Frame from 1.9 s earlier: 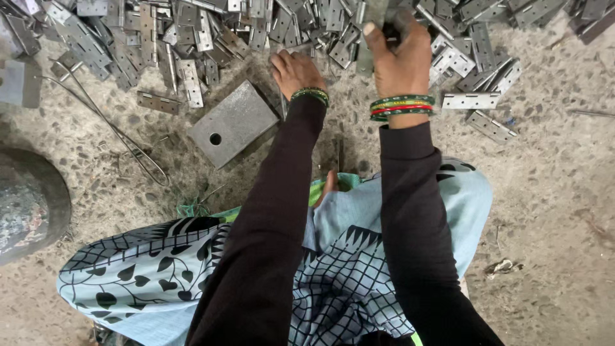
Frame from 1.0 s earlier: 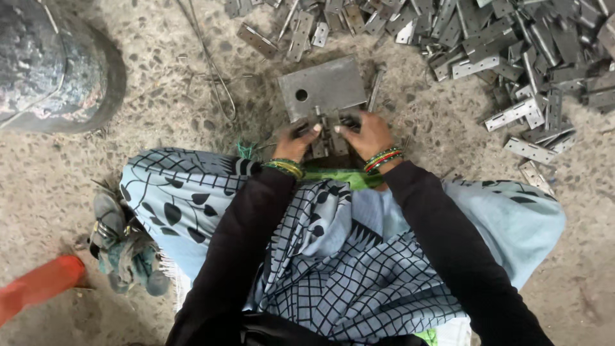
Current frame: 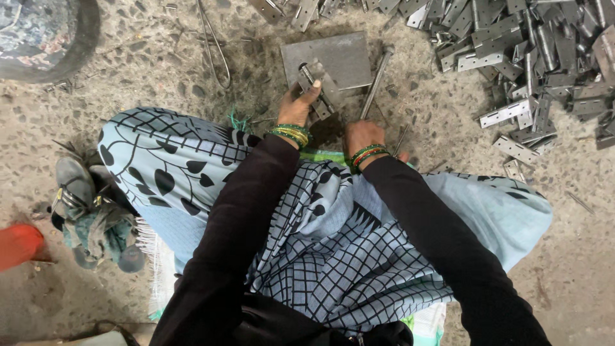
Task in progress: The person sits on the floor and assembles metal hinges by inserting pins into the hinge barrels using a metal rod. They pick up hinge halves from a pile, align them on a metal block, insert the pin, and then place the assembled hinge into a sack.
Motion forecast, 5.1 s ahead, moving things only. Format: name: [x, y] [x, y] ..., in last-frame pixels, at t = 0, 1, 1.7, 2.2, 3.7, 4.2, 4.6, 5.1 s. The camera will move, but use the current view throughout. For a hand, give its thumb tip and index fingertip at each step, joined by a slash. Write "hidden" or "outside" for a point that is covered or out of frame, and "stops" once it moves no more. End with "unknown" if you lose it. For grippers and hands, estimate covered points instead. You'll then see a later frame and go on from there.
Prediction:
steel hinge leaf: [313, 94] [299, 90] [294, 91] [294, 90] [292, 85] [294, 86] [304, 90] [306, 92]
greenish steel hinge leaf: [324, 85] [313, 81] [311, 82] [310, 83] [307, 76] [307, 74] [316, 80] [318, 82]
left hand: [317, 86]/[310, 80] [300, 78]/[291, 88] [297, 81]/[295, 76] [298, 81]/[291, 76] [293, 75]/[293, 75] [290, 74]/[297, 79] [302, 79]/[289, 92] [306, 80]/[297, 88]
right hand: [350, 138]/[354, 136] [348, 117]/[354, 112] [345, 115]/[354, 111] [345, 115]/[354, 111] [343, 114]/[343, 102] [343, 111]/[343, 101] [337, 110]/[341, 107] [339, 109]/[342, 109]

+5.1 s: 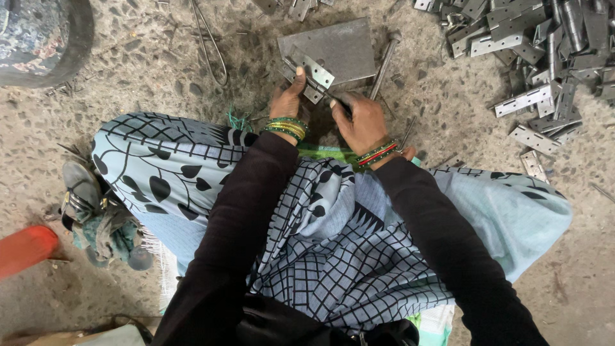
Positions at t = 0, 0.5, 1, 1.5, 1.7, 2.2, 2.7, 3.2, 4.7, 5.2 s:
steel hinge leaf: [303, 83] [311, 85] [290, 75] [303, 32] [338, 34] [344, 29] [350, 36] [285, 42] [321, 70] [322, 73]
greenish steel hinge leaf: [316, 71] [324, 71] [304, 61] [321, 24] [360, 33] [422, 60] [422, 60] [422, 60] [364, 60] [343, 69]
thin metal hinge pin: [331, 96] [340, 103] [330, 99] [329, 63] hidden hidden hidden [321, 79] [334, 119] [340, 121]
thick metal rod with head: [383, 68] [383, 68] [383, 68] [383, 68] [383, 68] [383, 89] [368, 37] [389, 68] [368, 67] [368, 67]
left hand: [301, 70]/[294, 78] [311, 77]/[313, 71] [295, 73]/[283, 65] [317, 41]/[302, 27] [343, 41]/[330, 16] [350, 42]/[340, 14] [353, 47]/[350, 19] [277, 31]/[270, 27] [325, 61]/[323, 60] [326, 62]/[326, 64]
right hand: [333, 104]/[337, 103] [338, 102]/[337, 111] [343, 112]/[342, 119] [330, 72]/[330, 63] [349, 75]/[361, 49] [372, 84]/[388, 87] [388, 87]/[399, 46] [382, 98]/[394, 98] [364, 63]/[381, 43] [344, 65]/[356, 59]

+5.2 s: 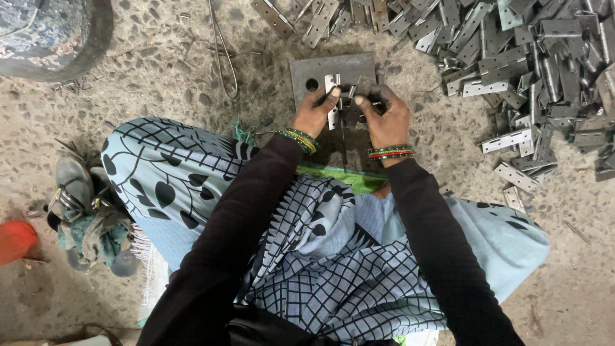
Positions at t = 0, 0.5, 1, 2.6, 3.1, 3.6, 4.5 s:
steel hinge leaf: [332, 101] [330, 103] [295, 83] hidden hidden hidden hidden
greenish steel hinge leaf: [357, 100] [356, 100] [313, 81] hidden hidden hidden hidden
thin metal hinge pin: [344, 146] [344, 151] [327, 111] hidden hidden hidden hidden
left hand: [337, 92]/[335, 93] [337, 94]/[331, 90] [308, 74]/[303, 75] outside outside outside unknown
right hand: [357, 97]/[367, 93] [354, 97]/[363, 90] [336, 122]/[340, 119] unknown

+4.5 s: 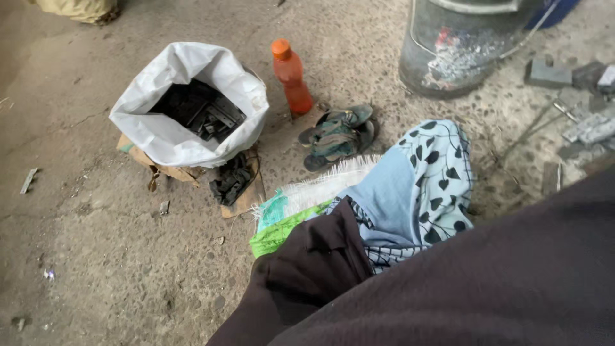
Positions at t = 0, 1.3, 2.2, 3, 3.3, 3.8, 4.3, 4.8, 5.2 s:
grey metal hinge: hidden hidden outside [525, 295] [540, 284] [529, 262] [535, 267] [542, 268] [533, 267]
right hand: [527, 278]/[548, 295] outside outside [525, 304]/[514, 312] [561, 294]/[545, 294] [402, 231]/[403, 238] [336, 228]/[339, 229] [556, 336]/[560, 345] outside

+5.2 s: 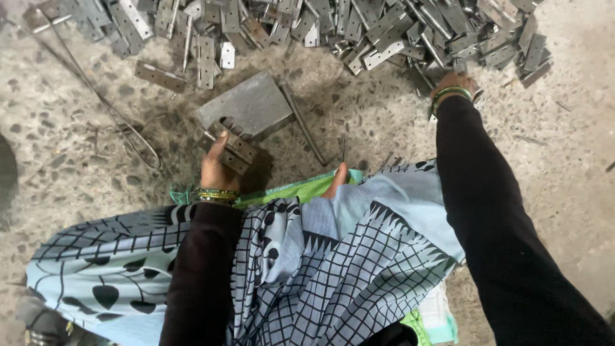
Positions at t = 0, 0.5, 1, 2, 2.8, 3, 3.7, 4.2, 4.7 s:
grey metal hinge: [230, 146] [232, 152] [237, 163] hidden hidden hidden hidden hidden hidden
grey metal hinge: hidden [319, 62] [250, 149] hidden hidden hidden hidden hidden hidden
grey metal hinge: hidden [397, 94] [397, 94] [397, 94] [328, 94] [254, 154] [244, 147] [236, 155] [241, 153]
grey metal hinge: hidden hidden hidden hidden hidden hidden hidden [361, 98] [318, 95]
left hand: [221, 136]/[227, 131] [228, 138]/[235, 132] [247, 147]/[237, 145] [232, 144]/[239, 137] [244, 137]/[252, 133] [244, 142]/[249, 137] [239, 144]/[240, 142] [234, 146]/[237, 143] [245, 150]/[245, 145]
right hand: [433, 92]/[446, 85] [325, 86]/[331, 83] [265, 155]/[278, 150] [264, 148]/[268, 137] [326, 108]/[335, 102] [270, 170]/[270, 150] [431, 90]/[442, 69] [368, 93]/[383, 91] [315, 104]/[322, 99]

